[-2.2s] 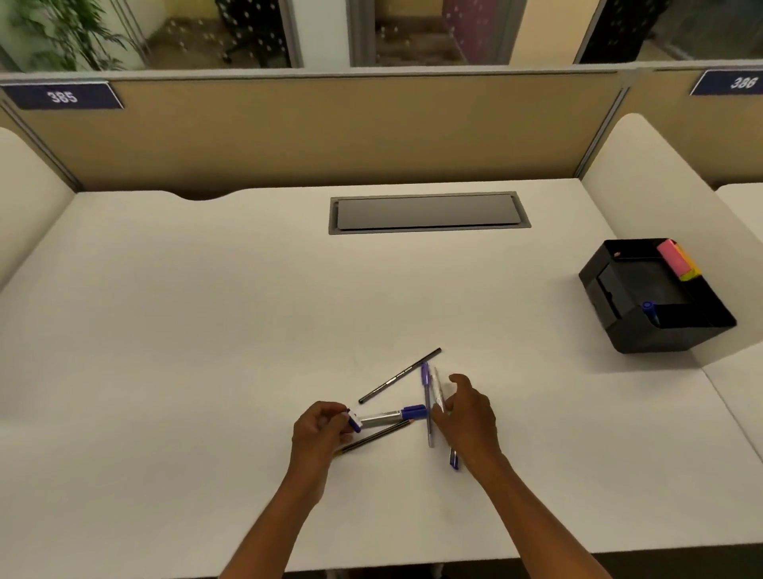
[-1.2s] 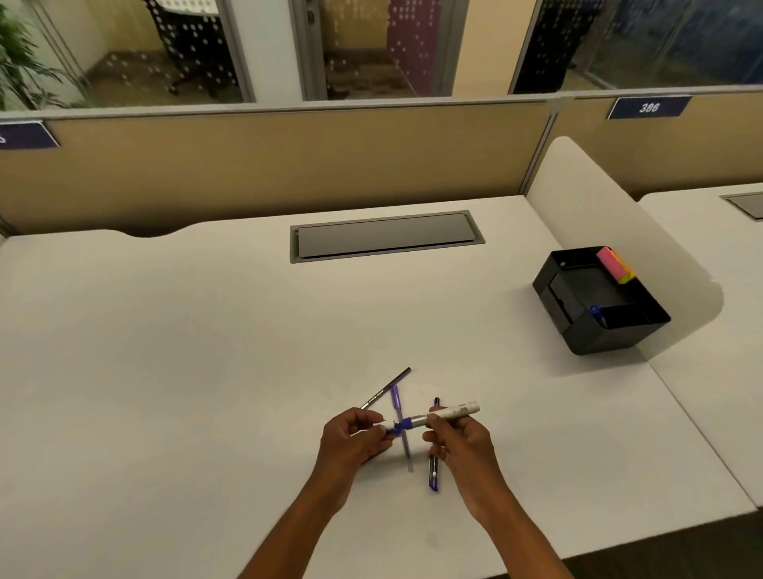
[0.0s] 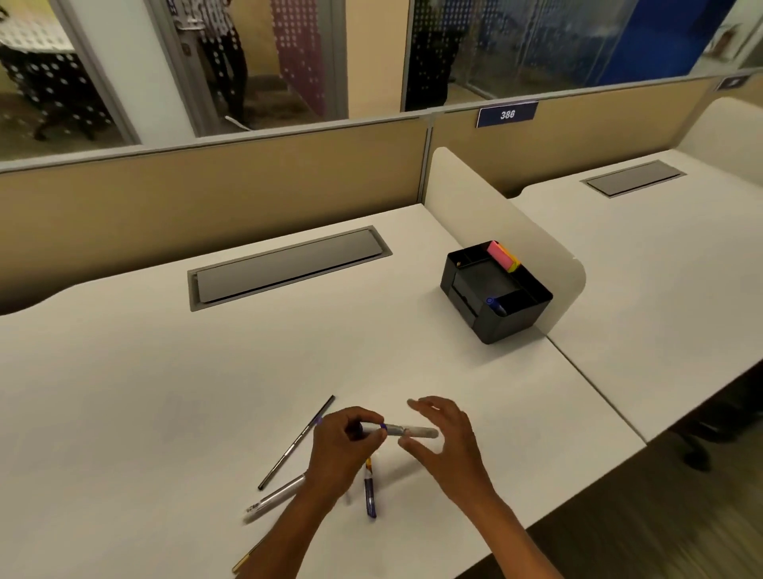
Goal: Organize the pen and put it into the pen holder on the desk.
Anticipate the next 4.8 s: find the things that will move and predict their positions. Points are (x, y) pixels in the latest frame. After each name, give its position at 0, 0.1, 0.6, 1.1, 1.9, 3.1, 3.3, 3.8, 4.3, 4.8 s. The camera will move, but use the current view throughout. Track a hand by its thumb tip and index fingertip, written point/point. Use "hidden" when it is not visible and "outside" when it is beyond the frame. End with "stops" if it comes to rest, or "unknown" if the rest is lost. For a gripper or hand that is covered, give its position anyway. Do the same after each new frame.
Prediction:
white marker with blue tip: (402, 430) (406, 430) (522, 295) (507, 303) (496, 304) stops
dark blue pen with colorful barrel: (368, 479) (368, 479) (368, 479) (368, 479) (373, 471) (501, 228) (493, 237) (470, 250) stops
black and silver pencil: (297, 442) (297, 442) (297, 442) (297, 442) (297, 442) (297, 442) (297, 442) (297, 442) (290, 447) (281, 446)
dark sharpened pencil: (248, 556) (248, 556) (248, 556) (248, 556) (248, 556) (248, 556) (248, 556) (248, 556) (248, 556) (256, 538)
left hand: (384, 434)/(385, 424) (397, 432)/(399, 421) (368, 426)/(369, 411) (267, 471)/(254, 456) (256, 500)/(237, 478) (264, 499)/(239, 486) (270, 494)/(242, 484) (268, 498)/(242, 481) (261, 503)/(238, 479) (281, 530)/(263, 517)
right hand: (399, 440)/(407, 399) (400, 446)/(396, 426) (519, 300)/(525, 292) (515, 309)/(518, 296) (371, 488)/(359, 479) (500, 228)/(504, 218) (492, 235)/(495, 228) (464, 261)/(465, 254) (306, 432)/(293, 423) (283, 441)/(281, 440)

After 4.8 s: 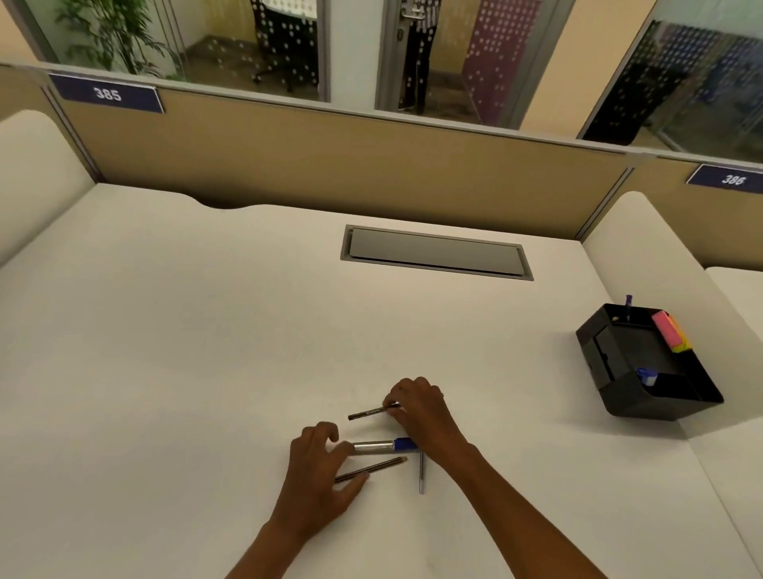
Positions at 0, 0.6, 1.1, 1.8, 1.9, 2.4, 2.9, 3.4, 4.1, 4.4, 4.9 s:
black and silver pencil: (389, 407) (436, 465) (437, 482) (648, 365) (696, 326) (637, 300) (621, 308) stops
dark sharpened pencil: (364, 472) (383, 466) (431, 476) (645, 363) (692, 327) (635, 301) (627, 306) stops
silver marker with blue cap: (377, 446) (377, 446) (377, 446) (377, 446) (377, 446) (377, 446) (377, 446) (384, 446) (397, 424) (473, 422) (687, 411)
purple ballpoint pen: (422, 463) (422, 463) (422, 463) (422, 463) (422, 463) (422, 463) (422, 463) (422, 463) (448, 445) (506, 451) (725, 445)
left hand: (366, 477)/(353, 457) (380, 472)/(378, 479) (432, 470)/(431, 477) (515, 412)/(519, 407) (494, 400)/(492, 393) (387, 420)/(376, 416) (386, 424)/(381, 412) (405, 460)/(389, 438) (401, 432)/(400, 435) (476, 430)/(478, 432) (557, 434)/(548, 413)
right hand: (389, 403)/(385, 402) (436, 448)/(433, 440) (441, 466)/(435, 457) (661, 355)/(653, 357) (708, 317)/(699, 320) (642, 295)/(643, 296) (633, 310)/(634, 304) (430, 420)/(438, 415) (445, 431)/(438, 421) (484, 414)/(483, 411) (708, 402)/(706, 404)

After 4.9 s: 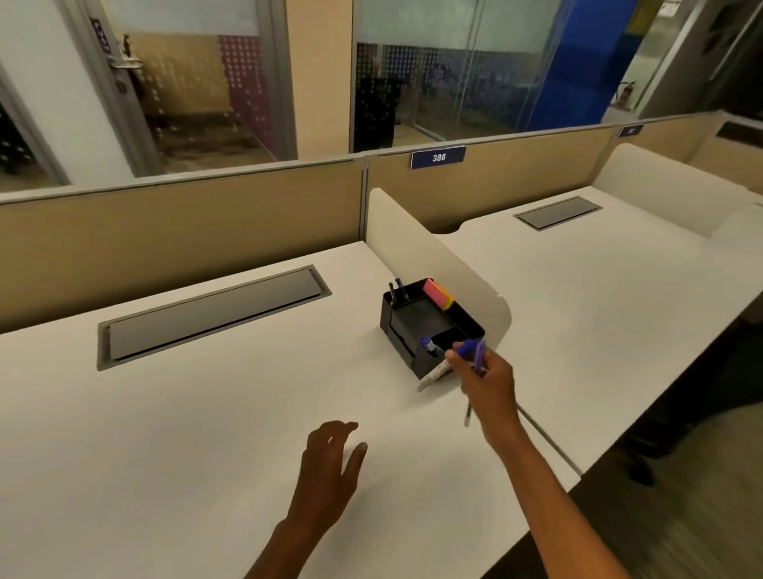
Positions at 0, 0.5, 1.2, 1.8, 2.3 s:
silver marker with blue cap: (447, 365) (463, 324) (440, 343) (440, 343) hidden
purple ballpoint pen: (473, 382) (485, 325) (461, 282) (415, 280) (411, 285)
left hand: (364, 448)/(358, 427) (335, 458)/(321, 451) (340, 440)/(328, 439) (340, 458)/(327, 440) (338, 465)/(325, 447)
right hand: (450, 354)/(453, 355) (463, 313)/(472, 313) (464, 252)/(448, 255) (414, 271)/(415, 274) (416, 293)/(413, 292)

